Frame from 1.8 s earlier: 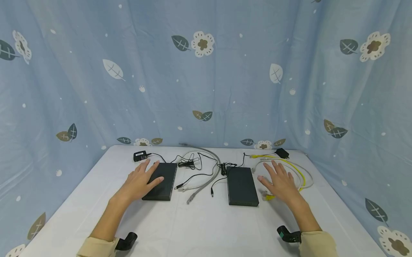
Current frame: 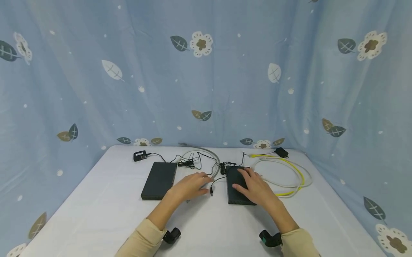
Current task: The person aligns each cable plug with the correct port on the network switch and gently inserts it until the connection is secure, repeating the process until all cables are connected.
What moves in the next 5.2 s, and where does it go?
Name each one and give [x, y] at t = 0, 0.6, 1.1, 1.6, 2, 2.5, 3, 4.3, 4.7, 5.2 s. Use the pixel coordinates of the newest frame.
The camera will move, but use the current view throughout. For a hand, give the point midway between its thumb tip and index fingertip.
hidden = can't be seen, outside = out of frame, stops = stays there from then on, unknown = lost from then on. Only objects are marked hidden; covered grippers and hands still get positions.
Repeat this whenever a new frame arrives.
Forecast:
left hand: [210, 189] [213, 193] [210, 193] [207, 195] [211, 196] [215, 194] [215, 194] [216, 194] [218, 194] [220, 195]
right hand: [235, 179] [234, 182] [233, 184] [231, 187] [230, 188] [231, 188] [236, 192] stops

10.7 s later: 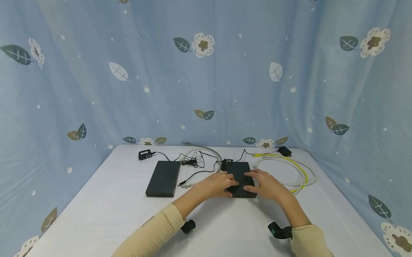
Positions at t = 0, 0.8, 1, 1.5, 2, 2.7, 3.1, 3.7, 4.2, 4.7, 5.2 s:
left hand: [234, 193] [225, 189] [233, 188] [237, 187] [237, 190] [235, 189] [235, 191] [234, 192] [234, 190] [233, 190] [230, 188]
right hand: [244, 182] [261, 176] [261, 177] [261, 177] [267, 176] [271, 172] [266, 166] [269, 180] [270, 182] [267, 181] [265, 183]

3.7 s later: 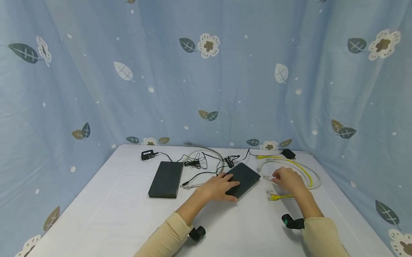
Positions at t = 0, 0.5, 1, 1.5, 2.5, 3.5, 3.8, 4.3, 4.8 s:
light grey ethernet cable: [320, 179] [320, 179] [317, 181] [316, 182] [317, 185] [316, 188] stops
right hand: [273, 181] [274, 184] [271, 183] [269, 184] [267, 187] [265, 187] [264, 186] stops

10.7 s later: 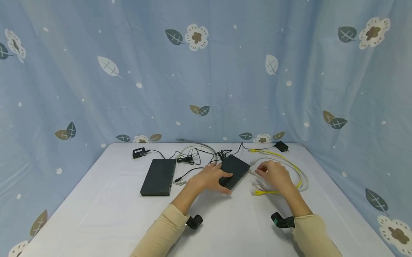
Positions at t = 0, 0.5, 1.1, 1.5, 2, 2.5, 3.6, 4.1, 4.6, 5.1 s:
right hand: [256, 174] [260, 183] [262, 193] [263, 195] [265, 195] [261, 187] [256, 182] stops

